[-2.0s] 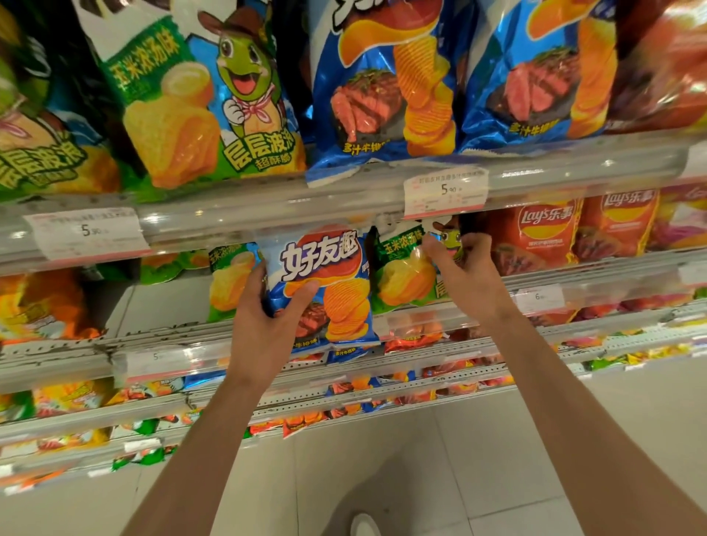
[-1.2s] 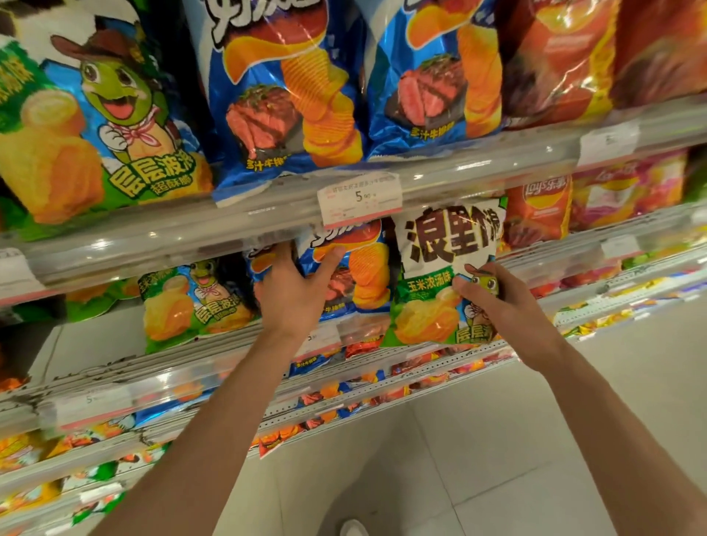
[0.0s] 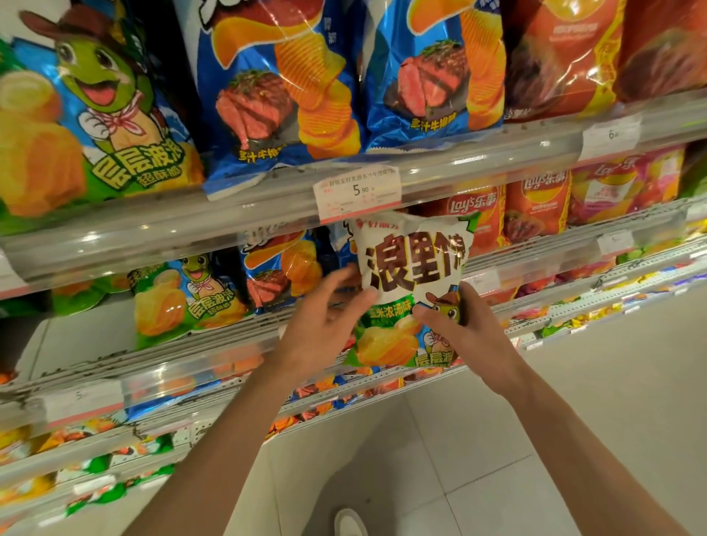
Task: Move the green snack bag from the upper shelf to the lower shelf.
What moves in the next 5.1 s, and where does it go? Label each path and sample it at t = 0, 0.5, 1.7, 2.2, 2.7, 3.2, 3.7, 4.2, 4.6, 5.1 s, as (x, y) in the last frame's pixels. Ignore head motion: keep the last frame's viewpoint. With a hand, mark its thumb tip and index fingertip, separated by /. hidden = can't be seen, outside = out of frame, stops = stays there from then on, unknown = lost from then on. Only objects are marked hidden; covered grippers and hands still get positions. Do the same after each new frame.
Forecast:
green and white corn snack bag: (409, 293) (265, 338) (57, 330) (89, 324) (98, 321) stops
left hand: (375, 293)/(371, 271) (235, 382)/(216, 340) outside outside (21, 368)/(16, 322) outside outside outside outside outside
right hand: (414, 309)/(426, 295) (262, 386)/(283, 326) (37, 348)/(76, 301) (44, 325)/(98, 300) (46, 370)/(75, 317) (30, 411)/(38, 397) outside outside outside outside

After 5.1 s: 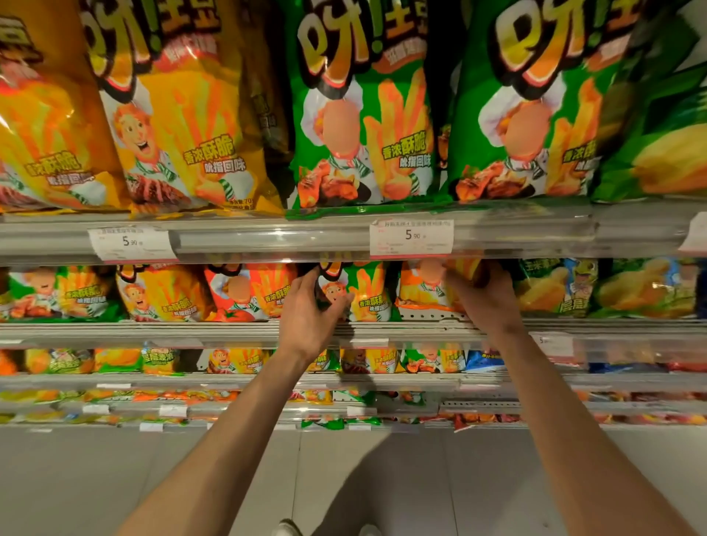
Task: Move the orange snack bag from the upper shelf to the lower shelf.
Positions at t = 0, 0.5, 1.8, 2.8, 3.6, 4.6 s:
orange potato stick bag: (436, 285) (446, 304) (121, 414) (109, 328) (122, 339) (64, 290)
green potato stick bag: (61, 293) (61, 293) (61, 293) (57, 287) (53, 290) outside
left hand: (351, 290)/(321, 270) (352, 291)/(324, 273) outside (25, 283)/(26, 271) (10, 273)/(10, 280) outside
right hand: (443, 272)/(460, 267) (456, 289)/(462, 283) (19, 476)/(125, 412) (39, 367)/(113, 317) (70, 369)/(135, 338) (22, 281)/(83, 262)

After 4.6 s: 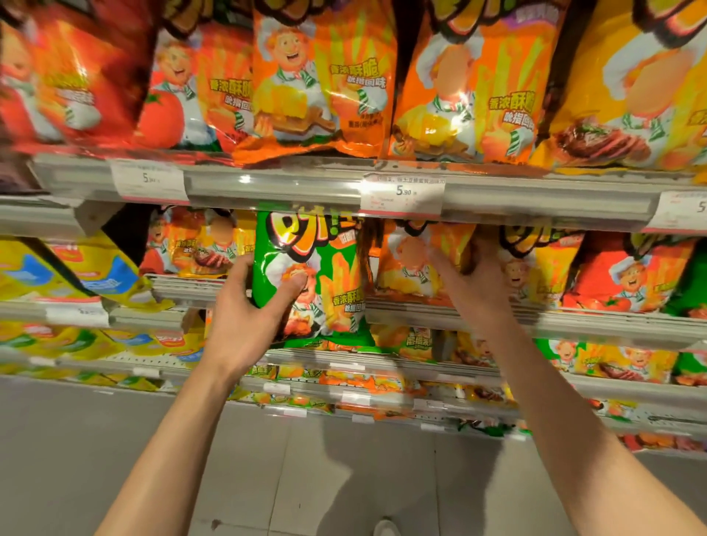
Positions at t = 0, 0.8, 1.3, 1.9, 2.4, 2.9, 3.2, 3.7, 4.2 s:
green potato stick bag: (313, 279) (335, 279) (352, 304) (487, 348) outside outside outside outside outside
left hand: (303, 277)/(282, 260) (326, 278)/(311, 261) (345, 328)/(330, 308) (489, 378)/(456, 349) outside outside outside outside outside
right hand: (430, 247)/(454, 233) (428, 275)/(438, 261) (490, 333)/(486, 332) (682, 404)/(673, 404) outside outside outside outside outside

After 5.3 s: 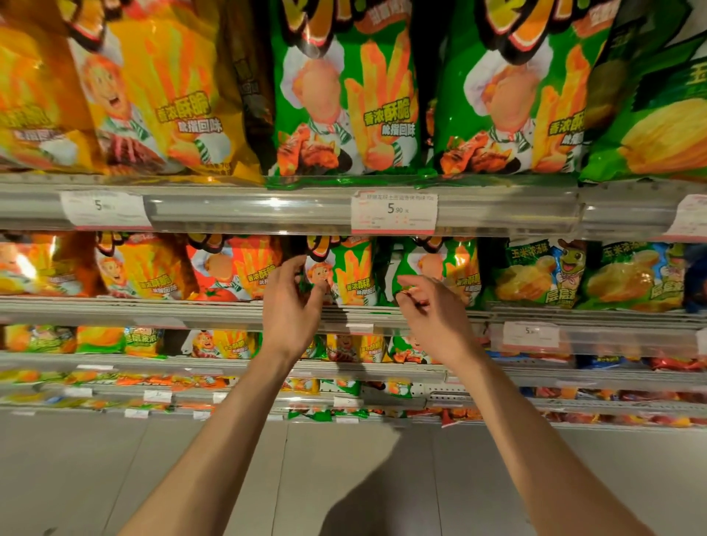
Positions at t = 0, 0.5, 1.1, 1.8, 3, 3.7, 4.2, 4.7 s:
red tomato potato stick bag: (232, 267) (232, 267) (238, 268) (211, 296) outside outside outside outside
left hand: (323, 280)/(305, 259) (273, 286)/(264, 269) (212, 273)/(192, 241) (180, 307)/(168, 261) outside outside outside outside
right hand: (399, 294)/(398, 278) (383, 294)/(382, 289) (256, 268)/(282, 252) (231, 280)/(251, 277) outside/(38, 352) outside outside outside

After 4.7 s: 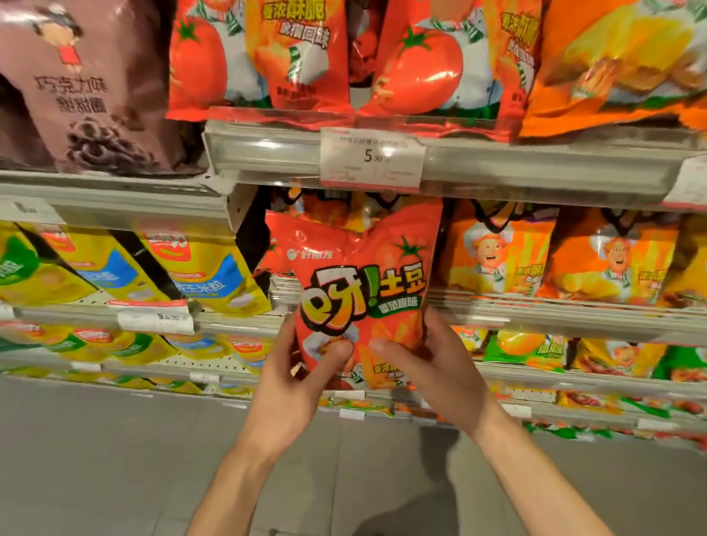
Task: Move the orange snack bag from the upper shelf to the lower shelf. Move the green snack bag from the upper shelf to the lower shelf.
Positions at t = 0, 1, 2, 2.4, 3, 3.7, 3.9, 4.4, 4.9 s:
red tomato potato stick bag: (356, 296) (302, 274) (359, 257) (394, 241) (390, 239) stops
yellow steak potato stick bag: (381, 210) (408, 238) (523, 289) (519, 284) (517, 281) (556, 339) (628, 374) outside outside
left hand: (345, 345)/(331, 311) (276, 305)/(269, 285) (347, 249)/(338, 241) (404, 241)/(378, 231) (395, 255)/(373, 239) (371, 328)/(357, 307) (392, 358)/(387, 343) (636, 367)/(620, 352) outside
right hand: (372, 342)/(381, 307) (387, 228)/(426, 208) (526, 330)/(549, 294) (512, 318)/(531, 276) (525, 296)/(529, 264) (558, 360)/(565, 335) (637, 406)/(633, 377) outside outside

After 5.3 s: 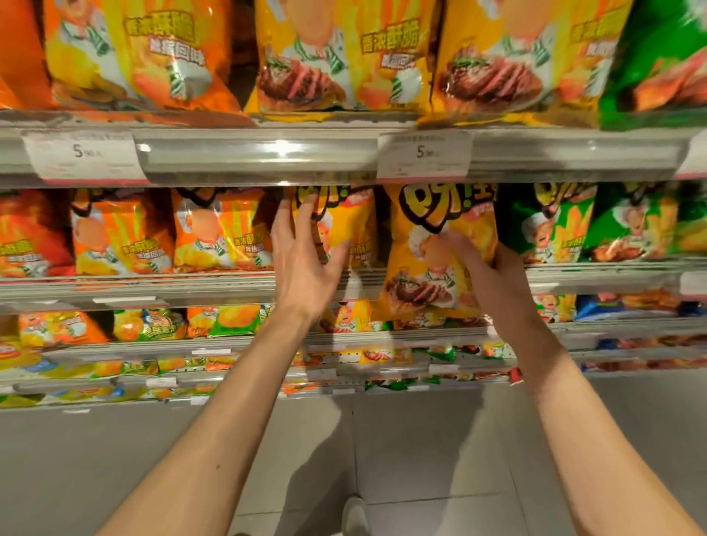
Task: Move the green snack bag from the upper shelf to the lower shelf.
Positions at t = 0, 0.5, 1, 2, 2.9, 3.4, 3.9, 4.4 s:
yellow steak potato stick bag: (440, 252) (434, 228) (430, 226) (430, 227) (431, 228) (431, 228) hidden hidden
left hand: (346, 240)/(312, 199) (346, 242)/(309, 198) (347, 244)/(311, 198) (361, 242)/(331, 194) (225, 327)/(226, 317) (59, 360)/(64, 345) outside/(5, 360) (123, 347)/(125, 342)
right hand: (453, 229)/(452, 232) (445, 208)/(475, 191) (433, 232)/(462, 220) (413, 254)/(452, 204) (388, 316)/(384, 318) (230, 359)/(220, 374) (154, 368)/(151, 363) (213, 335)/(205, 342)

